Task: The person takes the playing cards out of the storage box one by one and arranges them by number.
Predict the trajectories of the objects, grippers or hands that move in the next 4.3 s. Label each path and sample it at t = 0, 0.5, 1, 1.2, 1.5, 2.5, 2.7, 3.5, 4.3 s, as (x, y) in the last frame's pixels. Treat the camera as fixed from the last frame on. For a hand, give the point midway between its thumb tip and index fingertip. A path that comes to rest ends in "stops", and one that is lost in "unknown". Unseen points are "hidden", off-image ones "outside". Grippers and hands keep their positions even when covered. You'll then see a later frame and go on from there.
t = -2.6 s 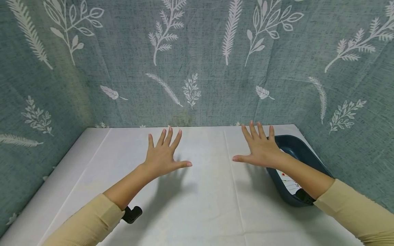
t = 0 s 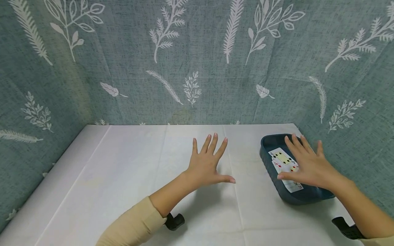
right hand: (277, 154) (293, 157) (302, 161) (306, 162) (311, 163) (320, 168) (319, 169) (317, 171) (314, 173)

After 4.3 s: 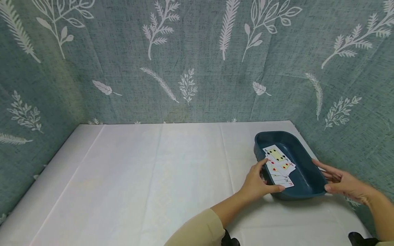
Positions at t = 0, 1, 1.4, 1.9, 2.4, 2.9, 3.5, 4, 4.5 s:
dark teal storage box: (289, 165) (280, 164) (274, 164) (269, 164) (263, 163) (258, 162) (252, 160) (248, 160) (242, 160)
four of spades card: (275, 154) (268, 154) (263, 154) (259, 154) (253, 152) (249, 152) (244, 151) (240, 150) (236, 151)
four of diamonds card: (285, 165) (277, 165) (272, 165) (267, 165) (262, 163) (257, 162) (252, 161) (248, 161) (243, 161)
left hand: (270, 172) (261, 171) (255, 171) (250, 170) (243, 169) (237, 167) (231, 166) (227, 166) (221, 166)
right hand: (311, 170) (302, 171) (296, 171) (290, 170) (284, 169) (277, 168) (271, 167) (266, 167) (261, 167)

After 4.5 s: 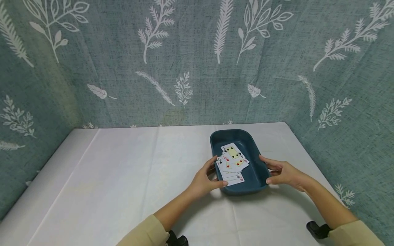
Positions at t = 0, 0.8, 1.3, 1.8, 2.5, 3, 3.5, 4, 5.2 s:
dark teal storage box: (238, 162) (232, 163) (227, 163) (223, 164) (216, 163) (214, 163) (209, 163) (205, 163) (202, 168)
four of spades card: (232, 152) (226, 153) (222, 153) (219, 154) (213, 153) (211, 153) (207, 153) (204, 153) (202, 156)
four of diamonds card: (239, 163) (233, 163) (229, 163) (225, 164) (219, 163) (217, 164) (212, 163) (209, 163) (207, 167)
left hand: (217, 168) (210, 169) (206, 169) (201, 170) (193, 170) (190, 170) (184, 169) (180, 170) (176, 173)
right hand: (257, 168) (249, 169) (244, 169) (240, 170) (233, 170) (230, 170) (225, 169) (221, 170) (219, 175)

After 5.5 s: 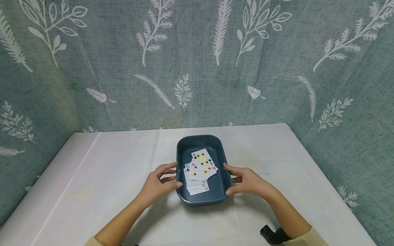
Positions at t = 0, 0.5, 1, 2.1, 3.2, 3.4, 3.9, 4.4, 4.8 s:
left hand: (176, 172) (177, 165) (185, 156) (198, 148) (195, 159) (196, 160) (196, 161) (198, 154) (198, 150)

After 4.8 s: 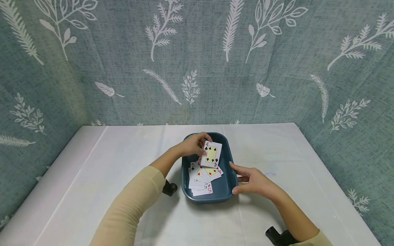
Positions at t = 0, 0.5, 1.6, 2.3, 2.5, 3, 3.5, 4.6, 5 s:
four of spades card: (211, 154) (205, 149) (179, 132) (171, 138) (170, 143) (171, 145) stops
left hand: (204, 147) (197, 142) (170, 126) (162, 133) (162, 137) (163, 140) (163, 140) (167, 141) (173, 140)

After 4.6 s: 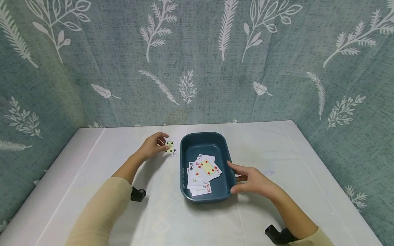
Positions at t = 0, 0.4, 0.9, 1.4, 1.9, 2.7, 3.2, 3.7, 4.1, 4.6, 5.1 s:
four of diamonds card: (207, 167) (207, 167) (207, 167) (207, 167) (207, 167) (208, 170) (203, 167) (202, 163) (202, 158) (201, 148) (194, 141)
left hand: (164, 141) (171, 140) (184, 147) (199, 158) (208, 169) (206, 172) (204, 162) (200, 155) (198, 151) (193, 141) (185, 134)

